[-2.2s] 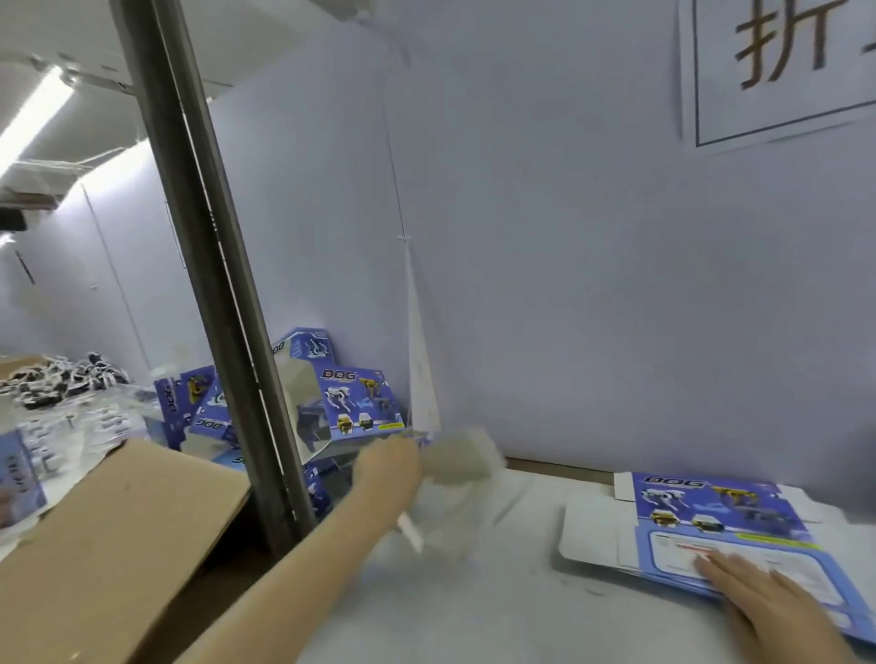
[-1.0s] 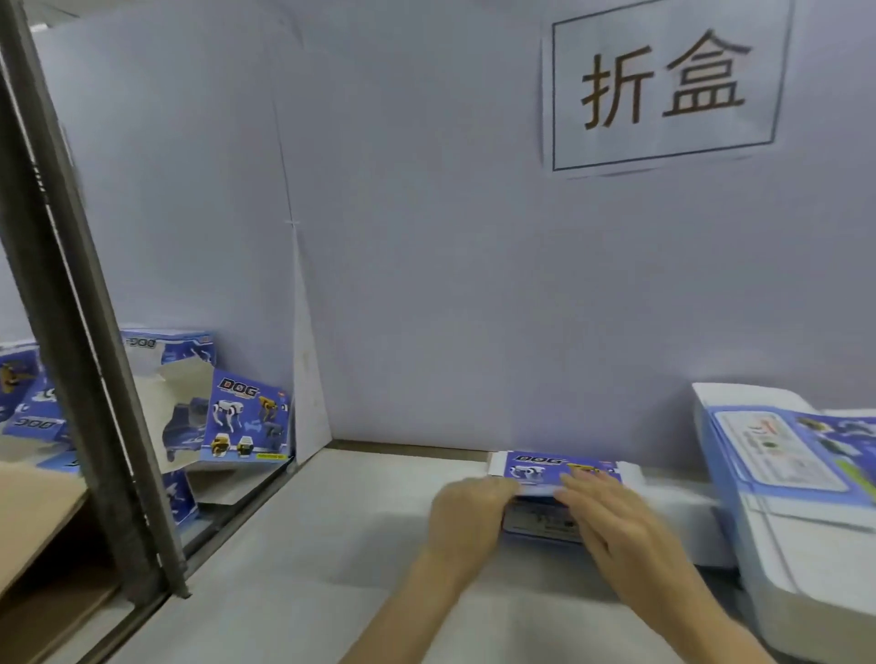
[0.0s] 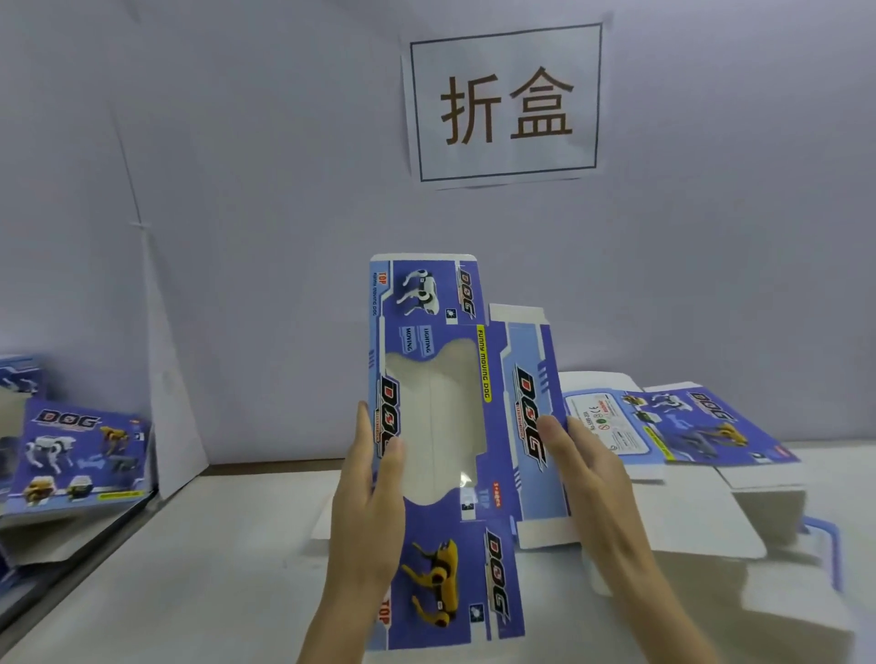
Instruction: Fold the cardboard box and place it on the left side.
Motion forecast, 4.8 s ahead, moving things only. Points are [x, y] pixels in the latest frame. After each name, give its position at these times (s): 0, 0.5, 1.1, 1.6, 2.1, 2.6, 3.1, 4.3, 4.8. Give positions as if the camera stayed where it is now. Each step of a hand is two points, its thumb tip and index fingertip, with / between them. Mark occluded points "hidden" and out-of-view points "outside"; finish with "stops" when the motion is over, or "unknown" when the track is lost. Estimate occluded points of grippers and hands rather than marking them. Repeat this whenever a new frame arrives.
blue toy-dog box (second): [458, 438] [476, 440] [475, 455] [475, 459] [457, 405] [492, 456] [483, 457] [482, 496] [478, 483]
left hand: [399, 436]/[364, 386] [440, 474]/[398, 413] [412, 471]/[391, 433] [409, 470]/[387, 432] [530, 464]/[453, 390] [406, 447]/[400, 399] [459, 524]/[432, 450] [457, 499]/[464, 452] [409, 517]/[445, 460]
right hand: [542, 421]/[530, 416] [505, 509]/[491, 479] [529, 450]/[512, 445] [523, 452]/[511, 453] [519, 443]/[495, 400] [535, 442]/[510, 443] [515, 488]/[501, 418] [526, 504]/[487, 447] [522, 509]/[489, 450]

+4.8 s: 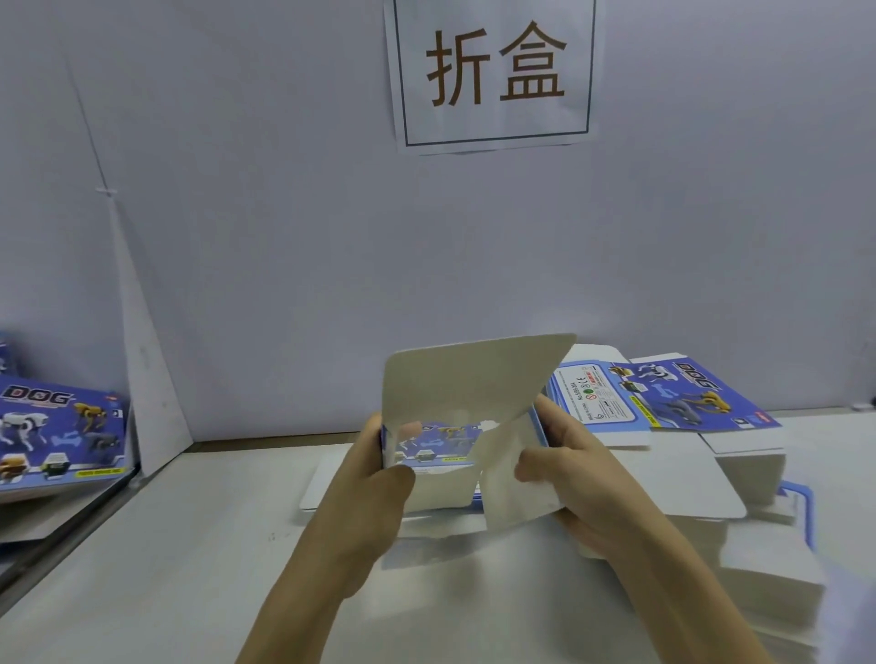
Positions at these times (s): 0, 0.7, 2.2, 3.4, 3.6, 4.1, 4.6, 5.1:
blue toy-dog box (second): [465, 452] [475, 428] [447, 448] [438, 450] [439, 440] [459, 507] [464, 511] [398, 473]
left hand: [395, 485]/[432, 428] [558, 546]/[404, 351] [499, 535]/[449, 342] [521, 535]/[447, 353] [530, 508]/[420, 326] [386, 420]/[383, 363] [377, 426]/[372, 386] [288, 384]/[294, 371]
right hand: [509, 475]/[476, 418] [538, 373]/[503, 402] [556, 384]/[543, 352] [477, 445]/[478, 343] [510, 432]/[506, 358] [543, 385]/[507, 353] [549, 372]/[513, 355] [484, 429]/[445, 363]

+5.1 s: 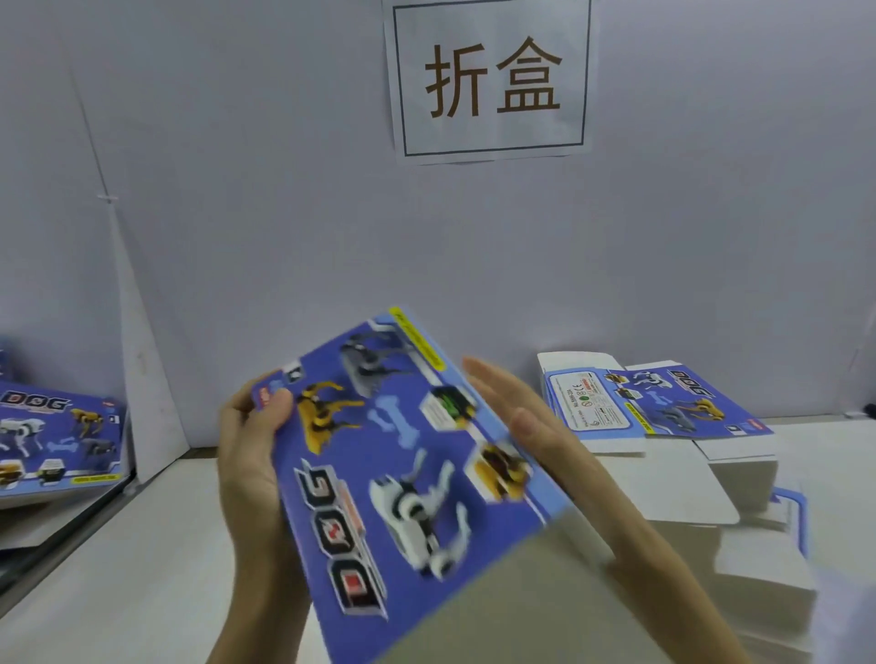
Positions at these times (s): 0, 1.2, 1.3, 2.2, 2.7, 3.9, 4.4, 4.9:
blue toy-dog box (second): [397, 479] [477, 386] [475, 385] [454, 421] [403, 387] [393, 440] [101, 336] outside
left hand: [288, 390]/[294, 377] [397, 417]/[390, 393] [385, 410]/[387, 387] [329, 404]/[377, 414] [295, 387]/[326, 366] [253, 516]/[305, 470] [55, 353]/[62, 382] [349, 470]/[349, 449]
right hand: [481, 435]/[443, 370] [550, 379]/[554, 380] [569, 371]/[550, 377] [571, 365]/[550, 377] [607, 376]/[595, 355] [593, 364]/[571, 367] unknown

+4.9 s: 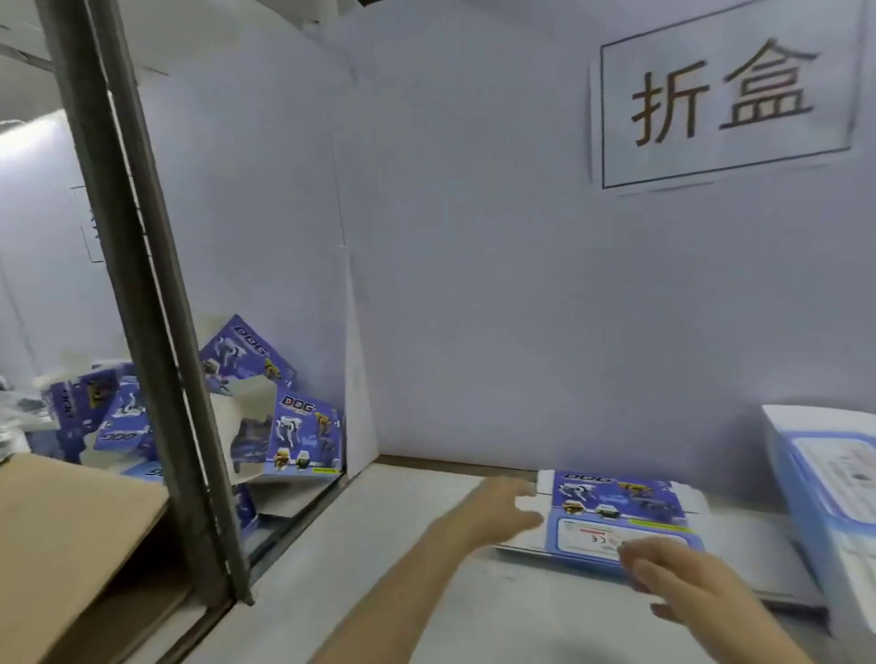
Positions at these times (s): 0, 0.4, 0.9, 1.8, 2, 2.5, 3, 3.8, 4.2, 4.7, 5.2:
blue toy-dog box (third): [620, 518] [614, 520] [587, 437] [459, 390] [462, 370] [626, 447] [664, 462] [678, 488] [686, 491] [642, 476] [713, 532]
flat blue toy-dog box blank: hidden hidden [621, 434] [613, 479] [634, 550] [700, 640] stops
left hand: [537, 507]/[532, 484] [606, 590]/[600, 563] [556, 481]/[549, 474] [449, 427]/[446, 443] [442, 417]/[433, 424] [557, 442]/[518, 384] [677, 462]/[629, 415] [654, 504]/[582, 456] [607, 481]/[580, 452] [687, 476]/[634, 425] [615, 464]/[642, 462]
right hand: [618, 549]/[601, 549] [678, 558]/[657, 543] [743, 506]/[734, 463] [689, 532]/[678, 520] [676, 553]/[669, 574] [748, 452]/[738, 426] [722, 522]/[664, 494] [722, 517]/[714, 476] [781, 486]/[742, 480] [715, 511]/[673, 454] [757, 510]/[715, 471]

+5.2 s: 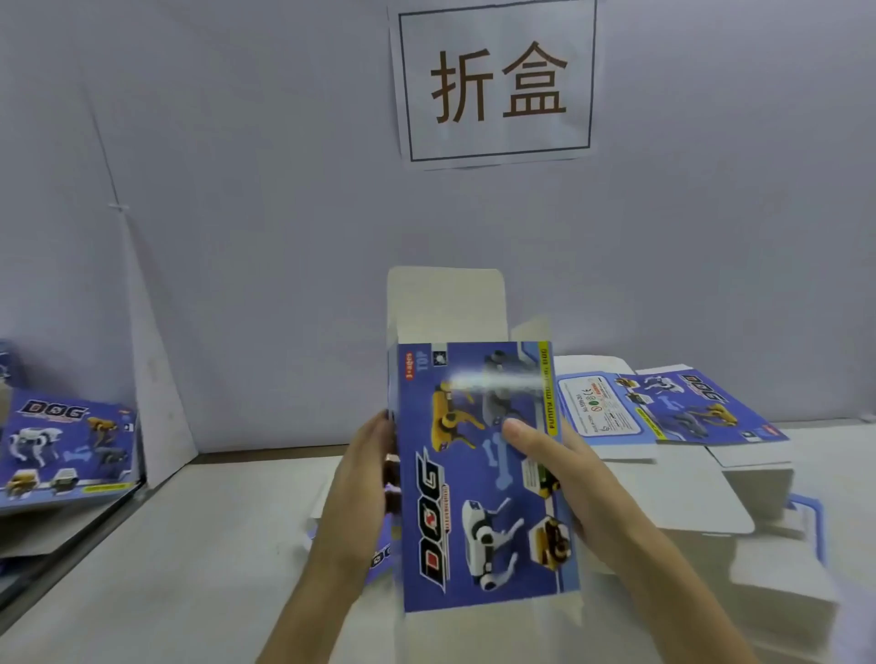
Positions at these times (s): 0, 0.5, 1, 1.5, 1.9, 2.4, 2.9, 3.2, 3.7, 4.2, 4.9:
blue toy-dog box (third): [482, 465] [487, 436] [475, 446] [468, 422] [484, 418] [447, 432] [436, 453] [432, 458] [435, 452] [418, 458] [418, 459]
left hand: [398, 420]/[426, 415] [468, 504]/[412, 381] [423, 440]/[440, 381] [397, 432]/[417, 383] [467, 413]/[407, 345] [524, 509]/[390, 332] [513, 522]/[418, 345] [512, 543]/[442, 364] [500, 524]/[430, 354] [495, 531]/[425, 362] [505, 521]/[419, 359]
right hand: [500, 440]/[484, 414] [576, 380]/[502, 360] [547, 443]/[486, 383] [525, 454]/[493, 379] [520, 437]/[505, 382] [534, 389]/[512, 392] [557, 388]/[516, 368] [516, 453]/[485, 391] [550, 398]/[520, 371] [552, 375]/[520, 365] [493, 394]/[463, 369]

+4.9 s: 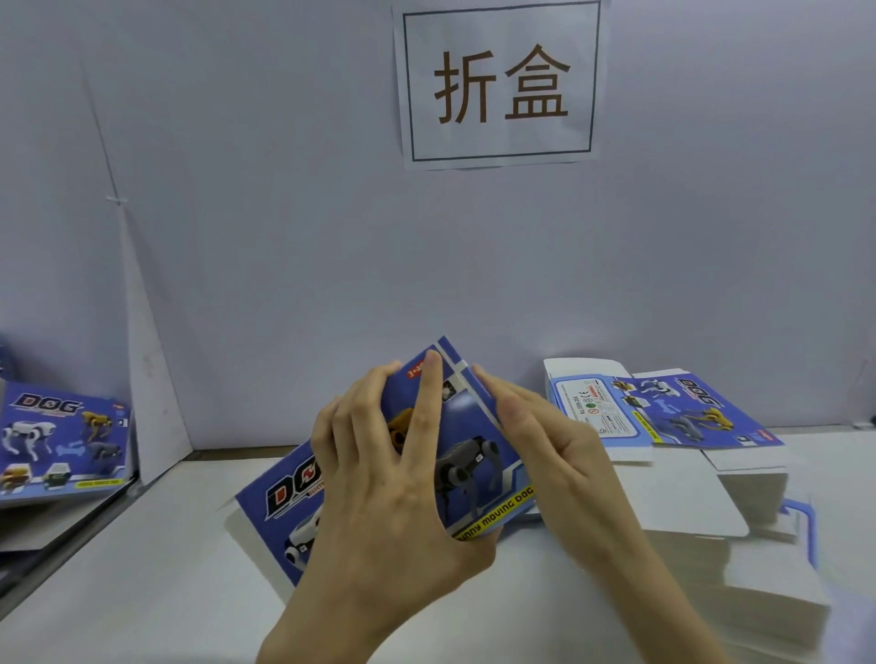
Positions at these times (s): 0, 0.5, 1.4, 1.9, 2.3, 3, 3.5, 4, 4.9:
blue toy-dog box (third): [418, 459] [464, 526] [466, 492] [473, 489] [476, 498] [388, 441] [448, 416] [476, 428] [514, 448]
left hand: [503, 521]/[420, 359] [420, 438]/[382, 345] [401, 446]/[396, 365] [423, 455]/[420, 428] [427, 459]/[421, 396] [318, 401]/[346, 419] [399, 412]/[377, 353] [375, 419]/[393, 400] [419, 487]/[410, 400]
right hand: [494, 395]/[464, 369] [523, 414]/[502, 382] [525, 463]/[529, 408] [524, 435]/[524, 426] [533, 429]/[531, 420] [480, 484]/[457, 399] [496, 443]/[497, 389] [561, 396]/[545, 397] [605, 369]/[588, 375]

